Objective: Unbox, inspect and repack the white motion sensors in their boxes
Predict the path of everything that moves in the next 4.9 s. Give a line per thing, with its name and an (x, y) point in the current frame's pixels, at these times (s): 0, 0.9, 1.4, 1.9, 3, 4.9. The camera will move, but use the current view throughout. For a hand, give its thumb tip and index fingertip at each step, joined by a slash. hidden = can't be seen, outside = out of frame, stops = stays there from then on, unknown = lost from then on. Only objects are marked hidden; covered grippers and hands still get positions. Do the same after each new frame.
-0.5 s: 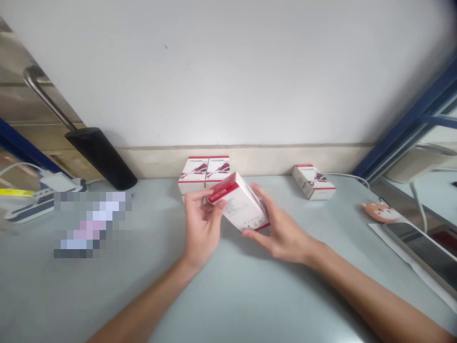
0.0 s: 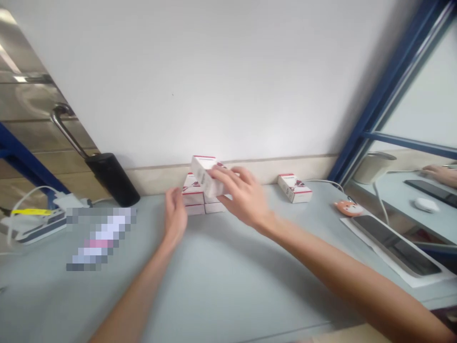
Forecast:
white and red sensor box: (209, 175) (192, 176) stops
white and red sensor box: (294, 188) (291, 185) (264, 184) (250, 215) (242, 239) (246, 185)
white motion sensor: hidden hidden hidden hidden (246, 226) (267, 212)
clear plastic bag: hidden hidden hidden hidden (246, 225) (269, 207)
left hand: (179, 192)/(180, 187) (217, 216)/(206, 199) (234, 213)/(227, 206) (244, 229)/(230, 201) (249, 239)/(247, 209) (270, 226)/(260, 213)
right hand: (220, 190)/(207, 173) (289, 180)/(295, 178) (270, 185)/(268, 185) (260, 209)/(253, 193) (260, 232)/(250, 225) unknown

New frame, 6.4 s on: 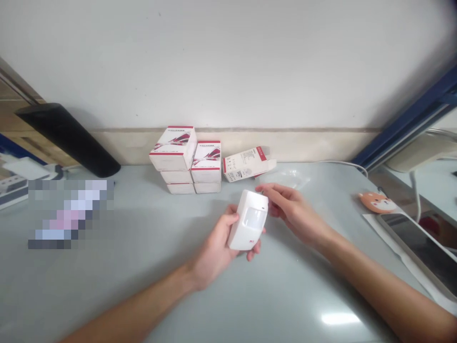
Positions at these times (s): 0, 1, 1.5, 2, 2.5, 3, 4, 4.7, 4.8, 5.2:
white motion sensor: (248, 220) (248, 238) (248, 244) (245, 246) (242, 231) (240, 227) (242, 215) (246, 220) stops
clear plastic bag: (291, 175) (291, 175) (291, 175) (291, 175) (291, 175) (291, 175) (291, 175) (282, 172) (278, 173) (277, 172)
left hand: (240, 212)/(254, 215) (238, 229)/(259, 232) (241, 226)/(257, 239) (244, 224)/(256, 243) (238, 209)/(248, 230) (233, 208)/(250, 226) (237, 210)/(247, 207) (245, 218)/(249, 214) (247, 220)/(250, 213) (246, 220)/(246, 201)
right hand: (263, 187)/(258, 199) (287, 170)/(284, 183) (329, 147)/(331, 159) (329, 150)/(324, 151) (336, 150)/(335, 156) (285, 183)/(283, 191) (289, 177)/(282, 175) (274, 203)/(272, 191) (273, 206)/(266, 198) (269, 215)/(253, 214)

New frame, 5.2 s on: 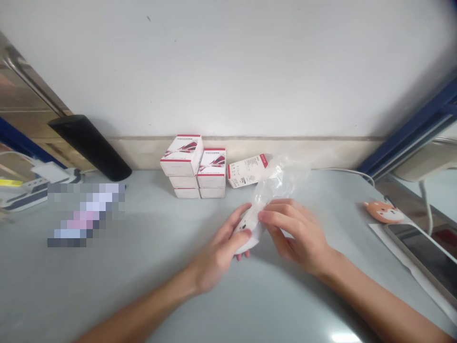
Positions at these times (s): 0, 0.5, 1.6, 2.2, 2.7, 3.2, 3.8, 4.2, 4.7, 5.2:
white motion sensor: (248, 229) (240, 221) (247, 208) (249, 212) (241, 204) (234, 201) (241, 207) (234, 201) (240, 205) (249, 210)
clear plastic bag: (278, 181) (270, 185) (247, 203) (250, 209) (244, 205) (237, 202) (245, 207) (238, 201) (243, 206) (250, 209)
left hand: (249, 226)/(250, 208) (235, 213)/(244, 205) (246, 219)/(237, 188) (254, 227)/(249, 204) (231, 198)/(239, 186) (226, 197)/(231, 179) (232, 199)/(231, 183) (223, 193)/(230, 185) (240, 208)/(225, 185) (244, 222)/(238, 201)
right hand: (272, 222)/(256, 221) (266, 234)/(247, 232) (250, 223)/(246, 216) (250, 235)/(245, 217) (265, 204)/(262, 195) (264, 200)/(259, 210) (272, 195)/(265, 189) (258, 215)/(268, 223) (263, 198)/(259, 202) (271, 195)/(270, 198)

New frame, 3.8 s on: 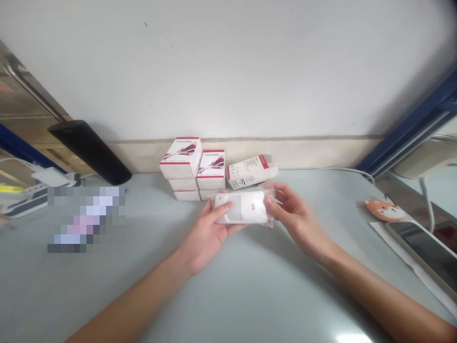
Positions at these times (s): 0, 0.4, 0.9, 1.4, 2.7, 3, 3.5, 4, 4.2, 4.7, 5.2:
white and red sensor box: (251, 171) (251, 171) (251, 171) (251, 171) (251, 171) (251, 171) (251, 171) (251, 171) (251, 171) (251, 171) (263, 167)
white motion sensor: (241, 208) (234, 201) (241, 206) (249, 211) (253, 211) (250, 219) (251, 206) (248, 212) (243, 212) (249, 215) (300, 157)
clear plastic bag: (245, 208) (238, 201) (243, 207) (250, 210) (255, 210) (252, 218) (251, 207) (249, 212) (244, 212) (250, 215) (300, 156)
left hand: (232, 199)/(231, 184) (223, 194)/(230, 186) (240, 209)/(225, 186) (244, 222)/(238, 202) (252, 225)/(245, 202) (246, 214)/(249, 204) (240, 218)/(250, 196) (227, 196)/(252, 217) (225, 194)/(246, 220) (214, 189)/(233, 207) (262, 190)/(266, 170)
right hand: (271, 195)/(264, 189) (259, 215)/(268, 223) (262, 198)/(259, 202) (271, 195)/(271, 199) (275, 193)/(280, 202) (274, 199)/(275, 207) (267, 200)/(272, 207) (271, 197)/(274, 207) (271, 206)/(274, 210) (270, 225)/(253, 195) (301, 168)/(309, 157)

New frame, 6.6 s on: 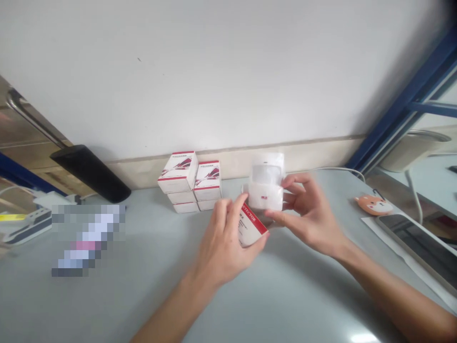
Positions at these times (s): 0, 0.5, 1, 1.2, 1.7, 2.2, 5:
white and red sensor box: (178, 171) (178, 171) (178, 171) (178, 171) (178, 171) (178, 171) (282, 157)
white and red sensor box: (250, 225) (248, 224) (235, 214) (236, 216) (245, 223) (244, 222) (320, 155)
stack of white and red boxes: (195, 193) (195, 193) (195, 193) (195, 193) (195, 193) (195, 193) (296, 184)
white motion sensor: (266, 182) (260, 189) (246, 190) (244, 192) (249, 205) hidden hidden
clear plastic bag: (266, 180) (260, 186) (248, 187) (246, 189) (250, 203) hidden hidden
left hand: (262, 232)/(247, 195) (259, 230)/(242, 194) (251, 218)/(223, 185) (249, 217)/(223, 185) (258, 231)/(235, 194) (255, 229)/(241, 209) (281, 170)/(267, 159)
right hand: (267, 212)/(285, 189) (264, 220)/(275, 197) (262, 222)/(261, 181) (264, 215)/(257, 187) (261, 220)/(252, 215) (258, 212)/(266, 185) (331, 163)/(319, 154)

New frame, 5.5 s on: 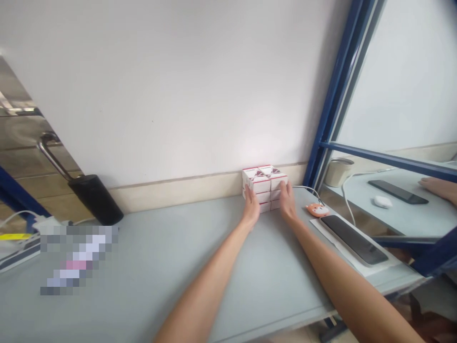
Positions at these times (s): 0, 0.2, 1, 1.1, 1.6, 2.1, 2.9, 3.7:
stack of white and red boxes: (268, 197) (270, 197) (269, 197) (267, 198) (269, 199) (269, 197) (269, 197) (257, 198)
left hand: (252, 189)/(245, 184) (256, 190)/(248, 184) (266, 201)/(246, 183) (262, 205)/(246, 184) (259, 206)/(253, 185) (258, 204)/(264, 192) (257, 212)/(260, 190) (241, 208)/(236, 195)
right hand: (283, 181)/(280, 177) (286, 181)/(281, 177) (283, 181)/(279, 176) (282, 181)/(278, 176) (283, 182)/(280, 177) (283, 182)/(280, 178) (282, 182)/(279, 177) (263, 194)/(255, 178)

